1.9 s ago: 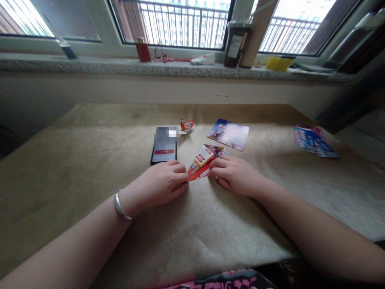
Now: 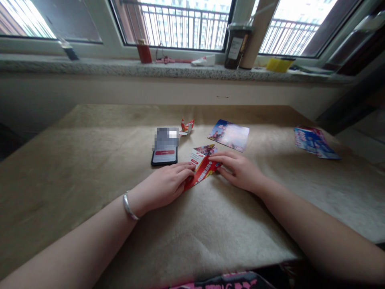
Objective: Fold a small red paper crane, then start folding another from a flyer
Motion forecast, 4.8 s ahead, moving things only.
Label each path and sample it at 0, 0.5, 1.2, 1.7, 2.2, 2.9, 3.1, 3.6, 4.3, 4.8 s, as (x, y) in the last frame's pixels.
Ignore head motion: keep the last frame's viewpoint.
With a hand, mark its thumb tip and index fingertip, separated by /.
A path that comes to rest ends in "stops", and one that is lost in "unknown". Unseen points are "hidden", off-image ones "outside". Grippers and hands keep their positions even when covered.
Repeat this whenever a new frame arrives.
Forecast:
red and blue square flyer: (203, 165) (205, 165) (205, 170) (203, 170) (203, 169) (202, 169) (200, 169) (200, 172) (201, 171) (200, 163)
left hand: (189, 181)/(197, 178) (189, 182)/(197, 177) (188, 181)/(198, 178) (189, 182)/(202, 178) (190, 184)/(199, 179) (183, 182)/(195, 176) (182, 174)/(188, 174) (187, 186)/(192, 183) (189, 184)/(192, 181) (183, 175)/(187, 168)
right hand: (220, 168)/(208, 161) (222, 168)/(217, 171) (219, 186)/(215, 183) (218, 186)/(212, 180) (222, 177)/(220, 180) (226, 175)/(224, 179) (224, 175)/(223, 179) (224, 176)/(215, 174) (224, 177)/(221, 180) (224, 170)/(223, 171)

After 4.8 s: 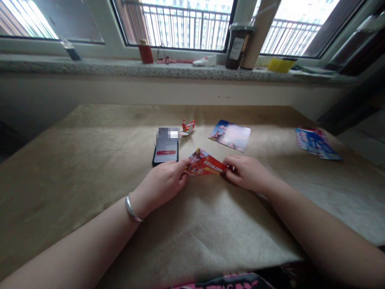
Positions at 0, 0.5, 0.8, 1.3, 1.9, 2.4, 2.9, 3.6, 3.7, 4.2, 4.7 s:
left hand: (185, 175)/(189, 168) (186, 173)/(195, 166) (191, 178)/(200, 173) (190, 179)/(189, 178) (186, 173)/(185, 171) (184, 171)/(192, 157) (192, 180)/(198, 181) (186, 181)/(191, 182) (185, 183)/(190, 183) (192, 191)/(204, 181) (199, 192)/(203, 184)
right hand: (227, 171)/(226, 172) (222, 168)/(216, 156) (219, 170)/(213, 161) (224, 168)/(214, 161) (225, 168)/(216, 159) (225, 167)/(219, 162) (229, 172)/(222, 175) (223, 180)/(217, 181) (222, 180)/(217, 182) (220, 180)/(216, 184) (218, 183)/(214, 187)

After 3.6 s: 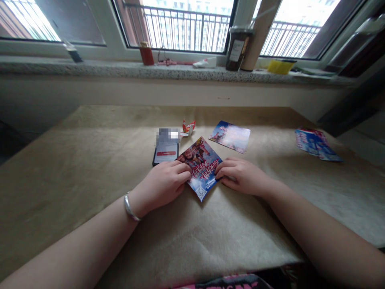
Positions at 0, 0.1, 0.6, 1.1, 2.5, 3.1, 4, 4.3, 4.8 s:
left hand: (185, 181)/(190, 183) (184, 183)/(189, 183) (191, 191)/(203, 181) (198, 192)/(202, 184) (193, 178)/(188, 184) (189, 175)/(183, 180) (185, 172)/(181, 176) (185, 171)/(181, 175) (185, 172)/(181, 173)
right hand: (222, 180)/(216, 181) (221, 180)/(216, 182) (218, 180)/(214, 184) (217, 183)/(213, 187) (217, 182)/(212, 185) (217, 175)/(210, 176) (213, 175)/(206, 177) stops

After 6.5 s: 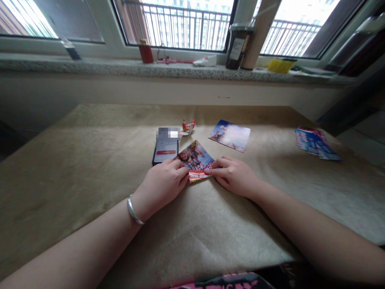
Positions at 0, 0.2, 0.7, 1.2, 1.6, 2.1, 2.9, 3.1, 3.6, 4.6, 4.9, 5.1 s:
left hand: (189, 176)/(186, 177) (192, 179)/(188, 178) (191, 183)/(188, 178) (191, 183)/(193, 176) (193, 186)/(196, 177) (193, 191)/(196, 178) (194, 196)/(198, 182) (194, 197)/(199, 182) (192, 200)/(198, 185) (186, 195)/(196, 184) stops
right hand: (215, 175)/(204, 174) (215, 175)/(205, 174) (217, 174)/(212, 176) (216, 174)/(213, 177) (215, 175)/(211, 177) (215, 175)/(211, 177) (211, 181)/(205, 181) (211, 180)/(205, 181) (212, 181)/(202, 183) (218, 177)/(207, 180) (222, 175)/(212, 180) (226, 174)/(216, 179)

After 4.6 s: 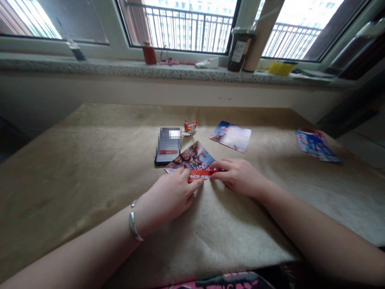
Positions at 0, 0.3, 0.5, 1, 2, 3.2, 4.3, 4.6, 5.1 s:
red and blue square flyer: (196, 162) (197, 162) (197, 162) (198, 162) (200, 162) (205, 161) (211, 159) stops
left hand: (192, 192)/(201, 182) (192, 192)/(202, 182) (193, 192)/(201, 183) (193, 192)/(202, 183) (191, 186)/(205, 180) (202, 183)/(210, 178) (203, 181)/(212, 176) stops
right hand: (222, 176)/(211, 179) (226, 174)/(216, 179) (230, 173)/(220, 178) (236, 171)/(227, 177) (224, 177)/(215, 179) (239, 170)/(234, 176) (222, 178)/(214, 180) (220, 178)/(214, 179) (218, 178)/(216, 181)

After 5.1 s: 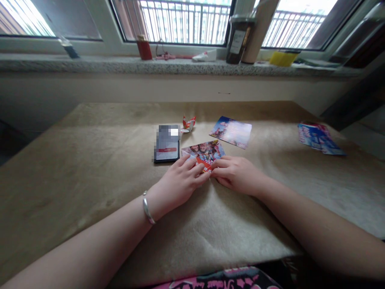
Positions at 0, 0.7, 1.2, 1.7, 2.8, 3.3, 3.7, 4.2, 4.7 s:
red and blue square flyer: (206, 157) (206, 157) (206, 157) (207, 158) (209, 158) (208, 158) (210, 158) (221, 167) (211, 171)
left hand: (199, 180)/(211, 174) (196, 177)/(204, 175) (195, 178)/(201, 176) (190, 177)/(195, 176) (187, 175)/(192, 174) (188, 176)/(189, 175) (198, 180)/(205, 170) (198, 179)/(206, 174) (197, 177)/(200, 167)
right hand: (216, 175)/(213, 178) (217, 175)/(213, 178) (217, 176)/(213, 178) (218, 175)/(215, 179) (219, 175)/(216, 179) (230, 177)/(228, 179) (226, 168)/(227, 170) (229, 161)/(224, 152) (225, 164)/(218, 158)

